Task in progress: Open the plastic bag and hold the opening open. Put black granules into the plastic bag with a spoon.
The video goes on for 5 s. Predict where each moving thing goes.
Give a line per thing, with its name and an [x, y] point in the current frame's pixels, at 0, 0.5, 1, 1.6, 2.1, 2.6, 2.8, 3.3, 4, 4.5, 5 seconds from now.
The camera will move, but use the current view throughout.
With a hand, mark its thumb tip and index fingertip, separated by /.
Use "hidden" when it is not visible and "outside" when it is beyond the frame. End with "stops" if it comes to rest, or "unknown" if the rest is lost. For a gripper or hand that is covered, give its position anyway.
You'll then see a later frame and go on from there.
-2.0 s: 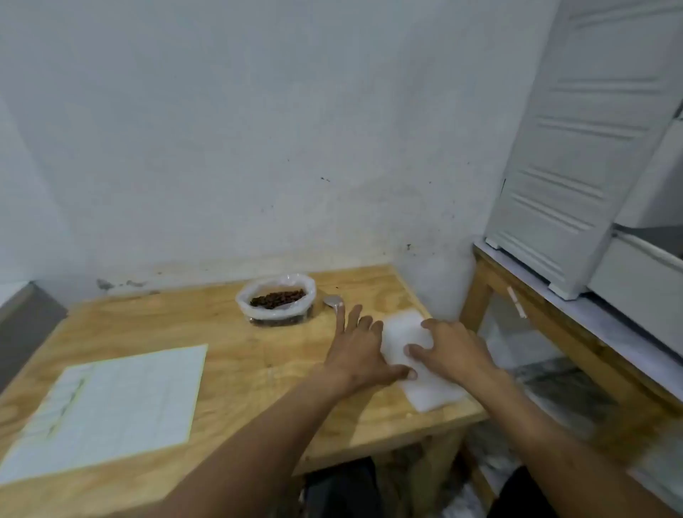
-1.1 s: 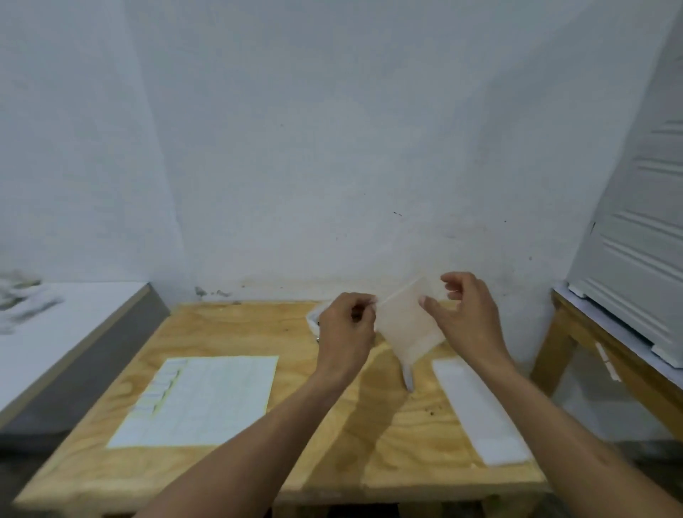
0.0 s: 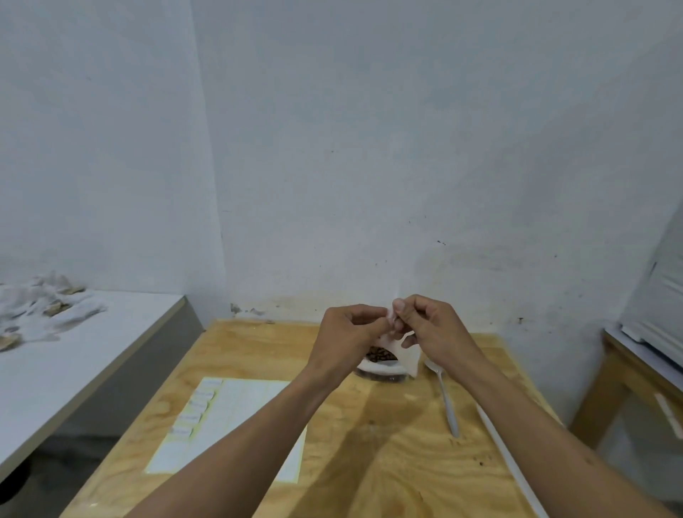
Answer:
translucent zip plastic bag: [401, 348] [397, 331] [385, 316] [361, 292] [366, 320] [363, 324] [369, 326] [373, 327] [368, 341] [346, 333] [339, 339]
metal spoon: [445, 397] [445, 397] [445, 397] [445, 397] [445, 397] [445, 397] [445, 397] [445, 397] [446, 391] [428, 320] [421, 336]
left hand: [391, 321]/[397, 320] [383, 302]/[389, 312] [369, 299]/[373, 317] [367, 303]/[357, 326] [382, 362]/[367, 272] [380, 346]/[367, 284] [385, 352]/[369, 291] [391, 346]/[371, 309] [381, 353]/[363, 315] [362, 345]/[337, 302] [356, 353]/[333, 311]
right hand: [396, 300]/[392, 323] [396, 299]/[395, 317] [389, 294]/[389, 308] [391, 300]/[386, 311] [389, 320]/[387, 330] [382, 314]/[387, 307] [390, 324]/[381, 328] [371, 321]/[378, 330] [441, 390]/[453, 388] [437, 317]/[439, 337] [429, 320]/[436, 349]

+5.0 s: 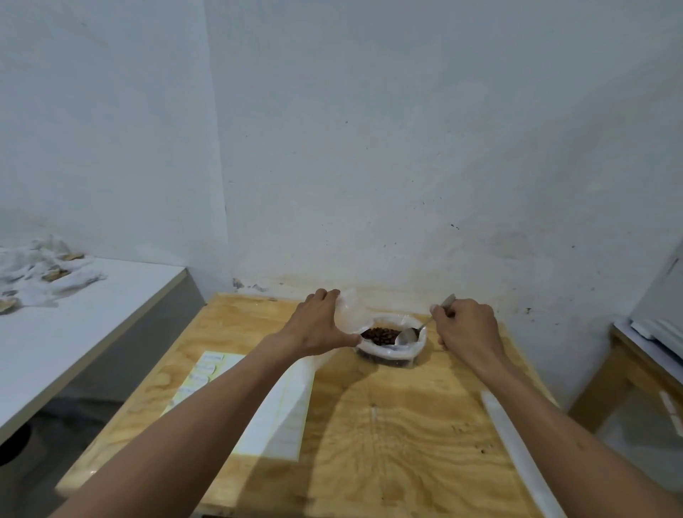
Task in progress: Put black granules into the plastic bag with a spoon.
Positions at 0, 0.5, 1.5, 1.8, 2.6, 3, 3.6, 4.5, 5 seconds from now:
translucent zip plastic bag: [344, 320] [340, 319] [309, 316] [311, 317] [333, 320] [327, 319] [316, 315] [333, 319] [299, 336]
metal spoon: [428, 321] [418, 333] [365, 293] [375, 287] [413, 333] [413, 308] [379, 279] [412, 331] [383, 289]
left hand: [362, 336]/[339, 291] [355, 338]/[338, 292] [323, 327]/[307, 292] [328, 328]/[311, 292] [349, 333]/[333, 289] [341, 334]/[328, 286] [333, 325]/[318, 282] [354, 330]/[336, 291] [335, 321]/[316, 294]
right hand: [438, 306]/[444, 336] [438, 332]/[426, 344] [383, 283]/[376, 304] [393, 277]/[387, 295] [432, 330]/[422, 341] [436, 303]/[429, 317] [399, 269]/[393, 290] [431, 331]/[422, 340] [405, 281]/[395, 297]

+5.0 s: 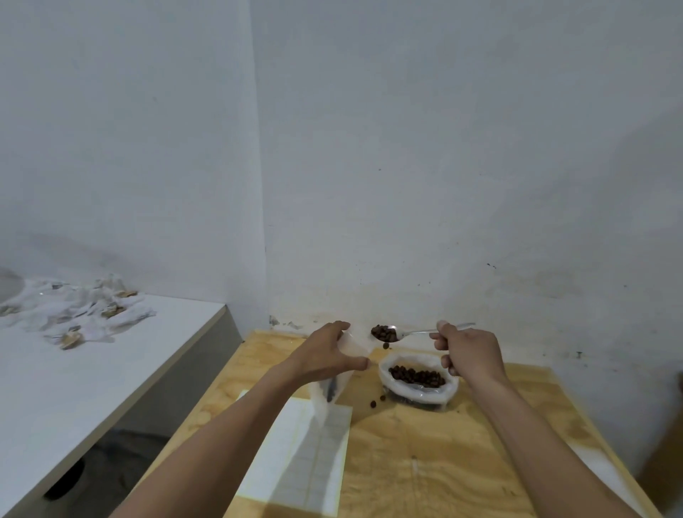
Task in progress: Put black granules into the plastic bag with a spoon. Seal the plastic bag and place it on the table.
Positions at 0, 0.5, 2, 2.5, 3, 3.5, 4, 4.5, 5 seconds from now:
translucent zip plastic bag: [335, 378] [334, 382] [346, 381] [352, 371] [363, 360] [359, 361] [383, 356] [382, 390] [365, 384]
metal spoon: [420, 332] [417, 325] [428, 327] [423, 308] [437, 386] [436, 397] stops
left hand: [372, 364]/[351, 334] [371, 368]/[352, 339] [379, 368]/[362, 321] [383, 349]/[364, 322] [387, 333]/[364, 315] [385, 330]/[358, 310] [373, 301]/[372, 307] [386, 337]/[385, 340] [369, 329]/[368, 336]
right hand: [443, 323]/[432, 340] [436, 316]/[432, 343] [450, 317]/[442, 332] [439, 296]/[440, 322] [451, 417]/[448, 398] [459, 418]/[452, 363] [390, 385]/[382, 374] [399, 341]/[399, 347] [388, 346]/[391, 360]

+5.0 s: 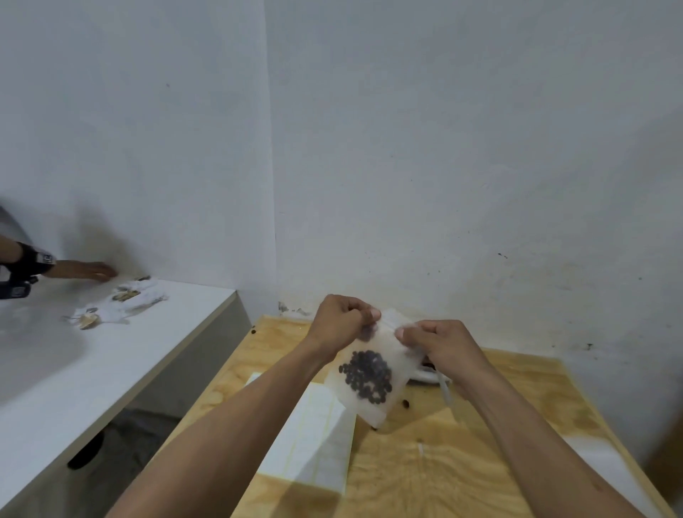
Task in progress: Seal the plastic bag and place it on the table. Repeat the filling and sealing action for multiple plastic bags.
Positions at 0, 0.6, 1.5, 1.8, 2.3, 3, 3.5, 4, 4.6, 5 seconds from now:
translucent zip plastic bag: [374, 367] [354, 350] [307, 346] [316, 346] [316, 345] [308, 345] stops
translucent zip plastic bag: hidden hidden hidden hidden hidden [607, 516] outside [625, 506] [599, 468] [496, 345]
left hand: [378, 315]/[377, 321] [348, 296]/[339, 307] [297, 356]/[287, 344] [305, 356]/[293, 354] [304, 341]/[294, 333] [492, 377]/[480, 361] [596, 516]/[541, 438] [594, 517]/[540, 431] [542, 416]/[534, 406] [472, 317]/[477, 317]
right hand: [397, 332]/[400, 345] [385, 355]/[381, 352] [315, 355]/[326, 353] [325, 349]/[334, 354] [326, 346]/[335, 355] [531, 380]/[542, 364] [597, 497]/[634, 470] [659, 474]/[649, 458] [617, 426]/[615, 415] [524, 295]/[504, 330]

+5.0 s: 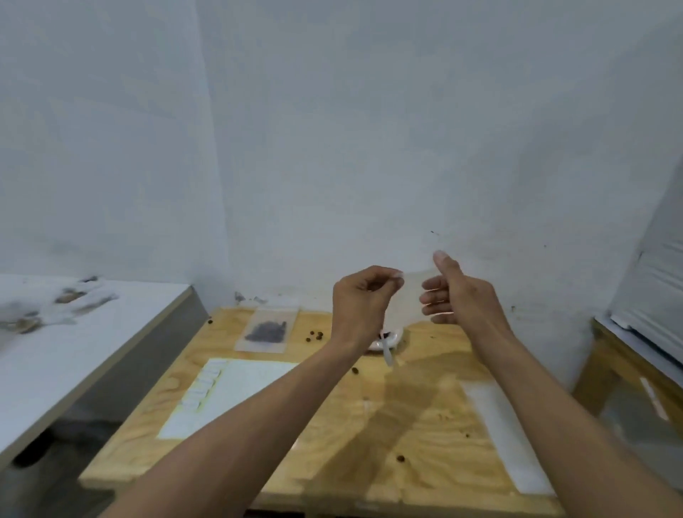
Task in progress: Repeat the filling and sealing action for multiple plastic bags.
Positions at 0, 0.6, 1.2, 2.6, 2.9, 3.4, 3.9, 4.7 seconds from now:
translucent zip plastic bag: [411, 299] [382, 314] [359, 305] [340, 299] [320, 330] [336, 330] [329, 331] [311, 339]
metal spoon: [386, 350] [386, 350] [386, 350] [386, 350] [383, 346] [401, 316] [402, 325] [377, 286]
left hand: [396, 281]/[401, 280] [372, 285]/[370, 289] [332, 272]/[330, 293] [352, 312]/[336, 277] [353, 317]/[332, 298] [370, 297]/[352, 305] [364, 306]/[345, 305] [349, 326]/[330, 297]
right hand: [435, 258]/[424, 290] [365, 264]/[368, 290] [359, 283]/[375, 287] [377, 286]/[366, 284] [382, 365]/[364, 348] [418, 300]/[418, 324] [424, 314]/[413, 331] [403, 269]/[396, 285]

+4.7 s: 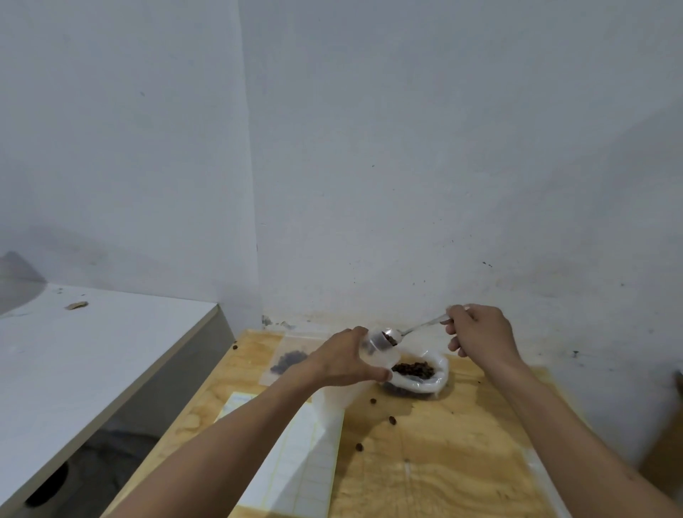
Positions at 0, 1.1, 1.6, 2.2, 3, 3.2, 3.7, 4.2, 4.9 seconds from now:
translucent zip plastic bag: [347, 387] [343, 386] [343, 390] [359, 390] [352, 384] [347, 384] [350, 383] [354, 363] [391, 353]
metal spoon: [422, 326] [454, 360] [427, 331] [455, 351] [450, 338] [443, 324] [427, 311] [432, 385] hidden
left hand: [390, 372]/[367, 333] [386, 367]/[360, 327] [387, 373]/[361, 331] [404, 368]/[379, 344] [395, 362]/[371, 328] [390, 363]/[367, 330] [393, 363]/[369, 343] [381, 315]/[354, 327] [380, 297]/[377, 308]
right hand: [455, 310]/[446, 328] [485, 357]/[472, 371] [458, 322]/[450, 334] [476, 327]/[475, 352] [489, 332]/[474, 345] [486, 317]/[472, 329] [454, 282]/[455, 309] [430, 391]/[430, 392] [393, 383]/[393, 379]

